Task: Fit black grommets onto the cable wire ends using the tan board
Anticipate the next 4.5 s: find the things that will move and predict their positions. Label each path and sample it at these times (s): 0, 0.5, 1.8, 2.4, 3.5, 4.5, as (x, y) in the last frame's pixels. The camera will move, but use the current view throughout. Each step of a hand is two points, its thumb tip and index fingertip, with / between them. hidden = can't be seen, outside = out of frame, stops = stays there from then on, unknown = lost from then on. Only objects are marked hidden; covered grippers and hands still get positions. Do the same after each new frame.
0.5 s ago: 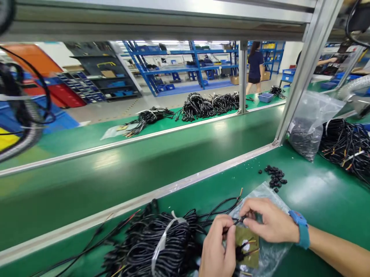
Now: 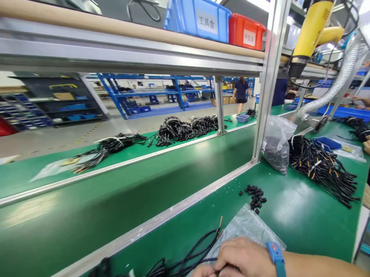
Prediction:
black cable with stripped wire ends: (216, 272) (220, 265) (219, 273) (219, 269) (218, 273) (217, 275)
small black grommet: (231, 258) (237, 259) (238, 267) (237, 263) (235, 266) (234, 271)
right hand: outside/(214, 276) (222, 276)/(219, 272) outside (225, 273)/(222, 270) outside outside

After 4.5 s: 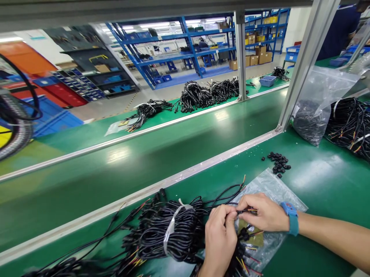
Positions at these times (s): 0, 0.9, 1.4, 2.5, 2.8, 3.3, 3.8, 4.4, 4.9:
black cable with stripped wire ends: (239, 212) (246, 228) (246, 228) hidden hidden hidden hidden hidden hidden
black cable with stripped wire ends: hidden hidden hidden (239, 221) (240, 219) (242, 219) (241, 220) (237, 216) (249, 230)
small black grommet: hidden hidden hidden hidden hidden hidden hidden (250, 184) (245, 200)
left hand: (231, 211)/(236, 218) (235, 211)/(243, 205) (228, 208)/(235, 203) (232, 218)/(233, 228) (232, 217)/(233, 229) (233, 218)/(236, 226) (233, 219)/(234, 231) (239, 221)/(238, 209) (246, 232)/(251, 234)
right hand: (241, 214)/(239, 215) (265, 165)/(257, 166) (264, 164)/(257, 163) (250, 220)/(246, 219) (252, 208)/(249, 209) (250, 207)/(247, 208) (249, 207)/(248, 209) (250, 185)/(247, 184) (246, 199)/(241, 201)

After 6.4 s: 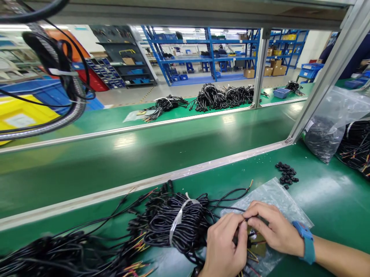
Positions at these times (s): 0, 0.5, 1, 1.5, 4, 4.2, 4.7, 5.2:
left hand: (244, 225)/(248, 228) (239, 220)/(242, 225) (240, 222)/(241, 236) (239, 219)/(243, 226) (237, 216)/(241, 221) (239, 216)/(243, 219) (238, 216)/(241, 228) (236, 216)/(241, 222)
right hand: (250, 221)/(245, 222) (252, 214)/(248, 213) (249, 226)/(244, 229) (251, 221)/(249, 221) (243, 221)/(242, 219) (247, 221)/(245, 219) (245, 223)/(244, 226) (246, 221)/(244, 220)

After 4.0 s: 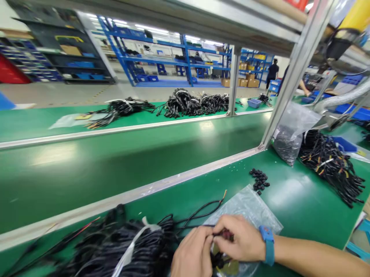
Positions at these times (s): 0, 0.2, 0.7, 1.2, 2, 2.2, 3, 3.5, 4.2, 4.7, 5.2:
black cable with stripped wire ends: hidden hidden hidden hidden hidden hidden (222, 231) (221, 236) (221, 242) stops
small black grommet: hidden (228, 234) (225, 237) (226, 234) (219, 233) (216, 234) hidden hidden hidden hidden hidden
small black grommet: hidden hidden hidden hidden hidden hidden (254, 172) (251, 173) (232, 214) (230, 218) hidden
left hand: (210, 236)/(215, 241) (212, 237)/(217, 239) (211, 237)/(215, 251) (209, 237)/(214, 244) (209, 237)/(213, 241) (208, 240)/(212, 244) (212, 236)/(221, 230) (209, 238)/(216, 241) (210, 243)/(214, 256) (211, 242)/(210, 261) (214, 242)/(209, 263)
right hand: (217, 242)/(216, 239) (222, 240)/(219, 238) (220, 243)/(218, 247) (221, 241)/(218, 239) (219, 246)/(212, 233) (240, 193)/(235, 185) (256, 173)/(252, 171) (251, 174)/(249, 176) (230, 222)/(228, 218) (228, 225)/(227, 224) (231, 237)/(228, 238)

